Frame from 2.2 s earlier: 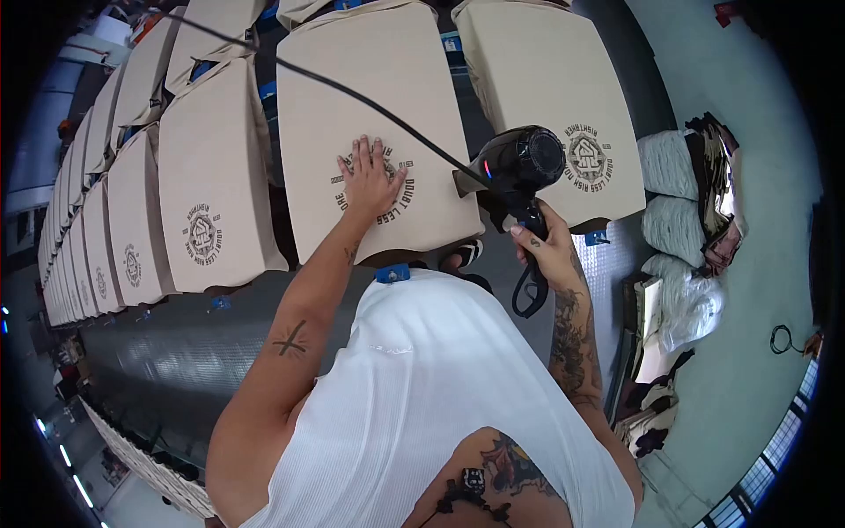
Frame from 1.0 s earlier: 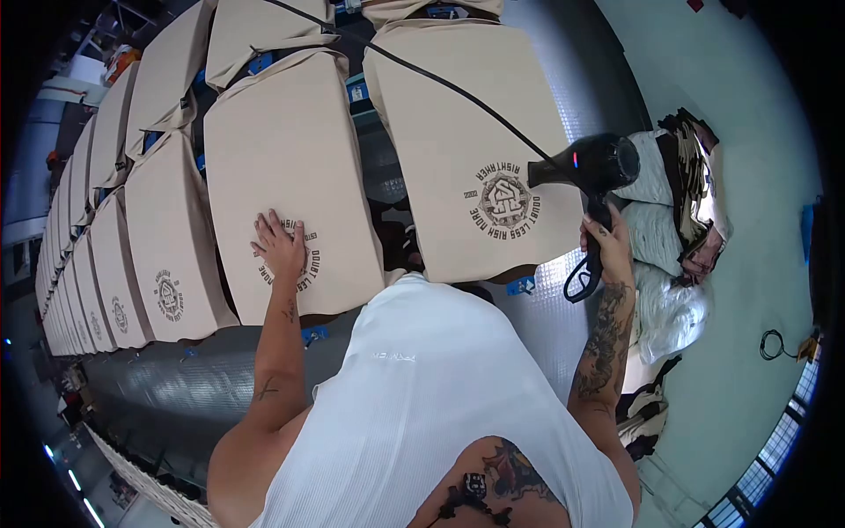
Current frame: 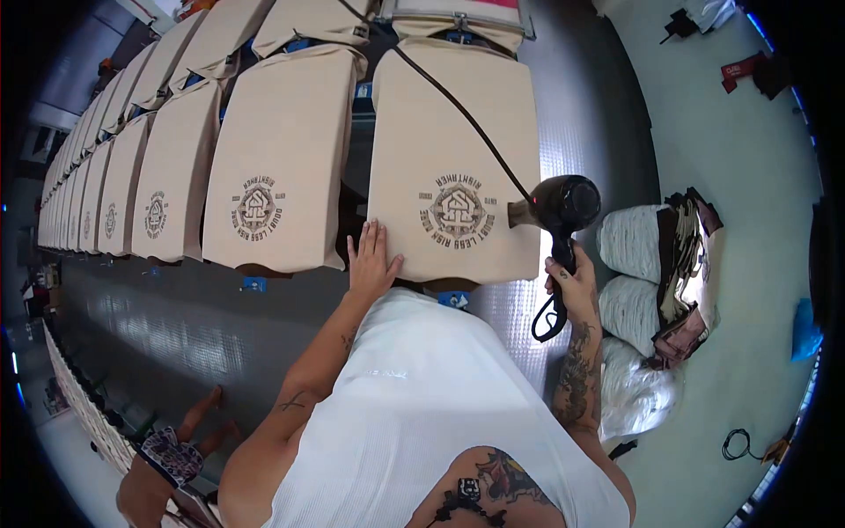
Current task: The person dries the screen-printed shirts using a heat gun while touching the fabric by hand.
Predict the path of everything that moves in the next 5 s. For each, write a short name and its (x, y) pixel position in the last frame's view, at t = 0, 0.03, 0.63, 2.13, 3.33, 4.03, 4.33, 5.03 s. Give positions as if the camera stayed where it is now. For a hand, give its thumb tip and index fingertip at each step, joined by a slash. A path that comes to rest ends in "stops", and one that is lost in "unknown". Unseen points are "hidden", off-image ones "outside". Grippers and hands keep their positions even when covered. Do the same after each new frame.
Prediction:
black corded hair dryer (heat gun): (562, 209) (562, 204) (454, 154) (459, 155) (536, 176) (557, 165) (492, 183) (569, 188)
left hand: (399, 256)/(380, 226) (398, 255)/(380, 224) (374, 230)/(361, 199) (384, 228)/(371, 202) (409, 235)/(394, 207) (394, 210)/(382, 185) (411, 228)/(400, 202) (427, 247)/(417, 221)
right hand: (545, 259)/(549, 245) (545, 253)/(550, 239) (450, 213)/(457, 195) (462, 212)/(473, 175) (527, 233)/(549, 190) (539, 217)/(574, 182) (492, 248)/(510, 201) (557, 237)/(559, 227)

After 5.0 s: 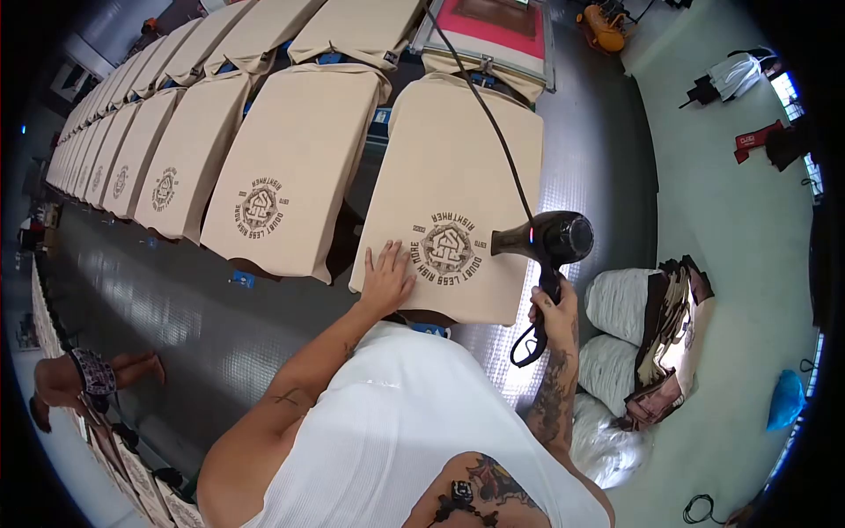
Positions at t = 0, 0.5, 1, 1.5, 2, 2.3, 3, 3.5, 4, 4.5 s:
black corded hair dryer (heat gun): (554, 243) (455, 195) (497, 264) (500, 249) (480, 190) (524, 223) (484, 265) (538, 225) (469, 215) (576, 260)
left hand: (412, 278)/(407, 252) (385, 255)/(381, 230) (407, 279)/(404, 254) (397, 278)/(392, 254) (381, 247)/(379, 224) (382, 237)/(382, 214) (390, 277)/(386, 254) (390, 279)/(383, 256) (404, 241)/(393, 216) (466, 238)/(447, 209)
right hand: (534, 288)/(538, 279) (448, 247)/(454, 229) (486, 319)/(493, 296) (488, 303)/(494, 283) (463, 238)/(474, 227) (498, 264)/(510, 256) (474, 322)/(481, 298) (523, 272)/(526, 261) (468, 270)/(472, 251) (574, 327)/(572, 287)

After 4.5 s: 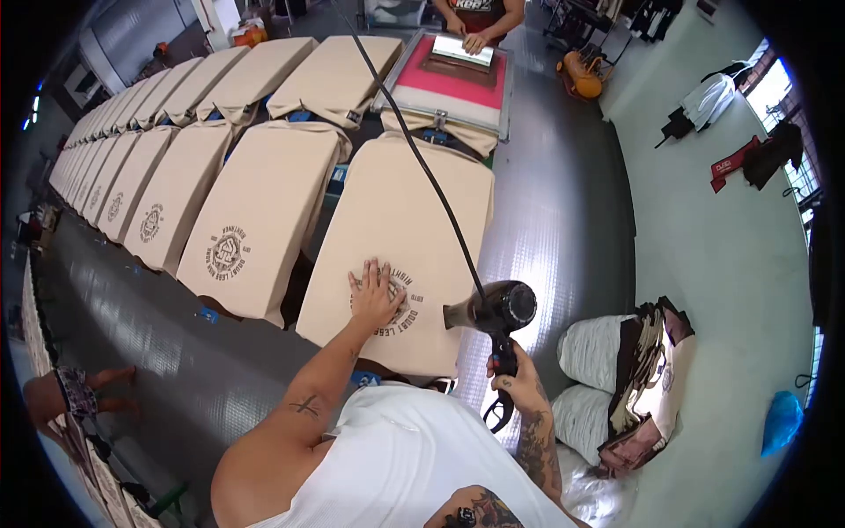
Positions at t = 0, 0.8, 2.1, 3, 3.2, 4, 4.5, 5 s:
black corded hair dryer (heat gun): (499, 312) (538, 330) (615, 309) (616, 245) (615, 232) hidden hidden hidden
left hand: (403, 291)/(385, 264) (411, 282)/(386, 261) (697, 295)/(714, 261) (640, 122)/(649, 121) (633, 105)/(639, 104) (670, 65)/(661, 66) (586, 27)/(583, 30) (597, 17)/(594, 20)
right hand: (496, 380)/(496, 339) (539, 366)/(540, 351) (615, 326)/(615, 328) (650, 224)/(649, 227) (644, 209)/(644, 211) (603, 137)/(603, 139) (588, 113)/(589, 115) (565, 90)/(566, 92)

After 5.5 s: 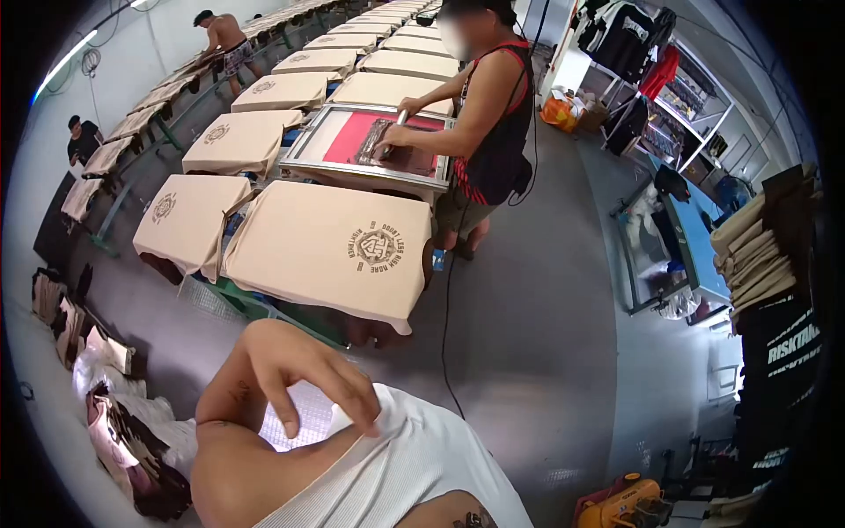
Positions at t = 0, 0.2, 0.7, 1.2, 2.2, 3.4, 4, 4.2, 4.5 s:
black corded hair dryer (heat gun): hidden (518, 451) hidden hidden (557, 252) (528, 195) (503, 185) (503, 179) (510, 185)
left hand: (293, 440)/(360, 436) (323, 508)/(355, 504) (518, 268)/(535, 269) (544, 187)/(539, 204) (377, 480)/(388, 470) (638, 197)/(641, 209) (599, 125)/(597, 150) (575, 120)/(578, 137) (613, 138)/(601, 135)
right hand: (534, 440)/(530, 442) (551, 434)/(547, 436) (583, 445)/(579, 446) (609, 383)/(606, 384) (573, 270)/(573, 272) (550, 196)/(539, 194) (524, 184)/(513, 186) (525, 178)/(513, 180) (532, 186)/(520, 187)

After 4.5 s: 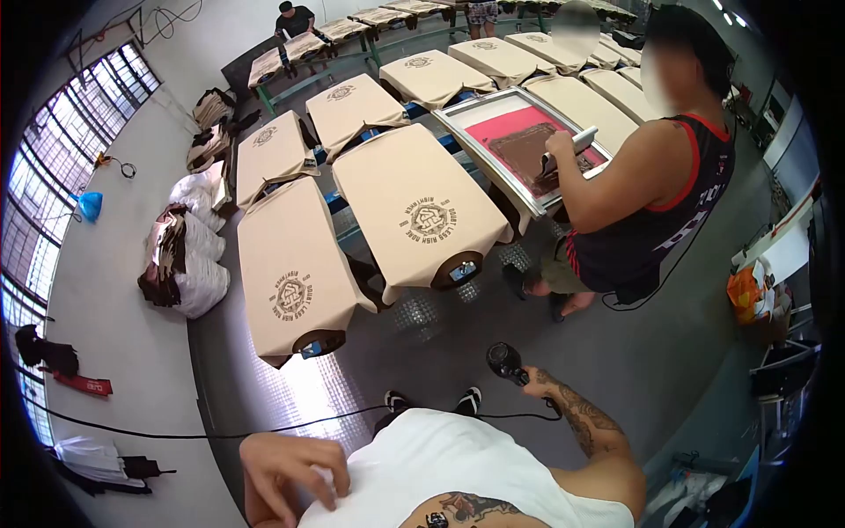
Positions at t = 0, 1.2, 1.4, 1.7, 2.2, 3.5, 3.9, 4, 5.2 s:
black corded hair dryer (heat gun): (506, 362) (290, 275) (280, 256) (267, 236) (262, 249) (240, 259) (271, 244) (271, 246) (251, 252)
left hand: (305, 521)/(338, 502) (259, 334)/(248, 330) (262, 321)/(248, 315) (264, 320)/(250, 313) (262, 321)/(250, 314) (264, 322)/(256, 316) (264, 322)/(256, 317) (265, 322)/(256, 317) (287, 399)/(291, 402)
right hand: (524, 389)/(520, 375) (291, 303)/(300, 289) (281, 273)/(288, 267) (266, 250)/(273, 247) (262, 262)/(269, 260) (240, 270)/(247, 267) (271, 258)/(277, 254) (270, 260)/(277, 257) (252, 263)/(258, 259)

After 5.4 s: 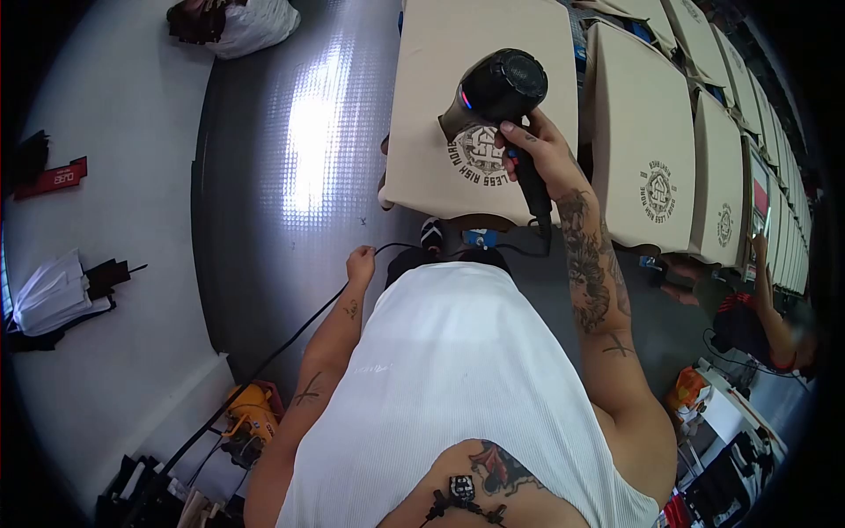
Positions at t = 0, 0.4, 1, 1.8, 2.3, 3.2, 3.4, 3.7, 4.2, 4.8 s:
black corded hair dryer (heat gun): (500, 94) (588, 131) (492, 110) (503, 107) (589, 157) (547, 80) (569, 97) (567, 135) (670, 209) (739, 225)
left hand: (372, 247)/(371, 249) (378, 242)/(377, 243) (383, 243)/(381, 244) (397, 186)/(391, 168) (430, 198)/(425, 170) (402, 205)/(393, 181) (405, 202)/(397, 177) (455, 176)/(447, 146) (520, 144)/(507, 111) (579, 198)/(577, 168)
right hand: (507, 122)/(504, 113) (583, 158)/(581, 148) (494, 140)/(492, 131) (508, 136)/(505, 125) (585, 183)/(582, 175) (546, 105)/(546, 101) (564, 120)/(563, 115) (564, 163)/(562, 156) (685, 231)/(658, 222) (748, 241)/(727, 233)

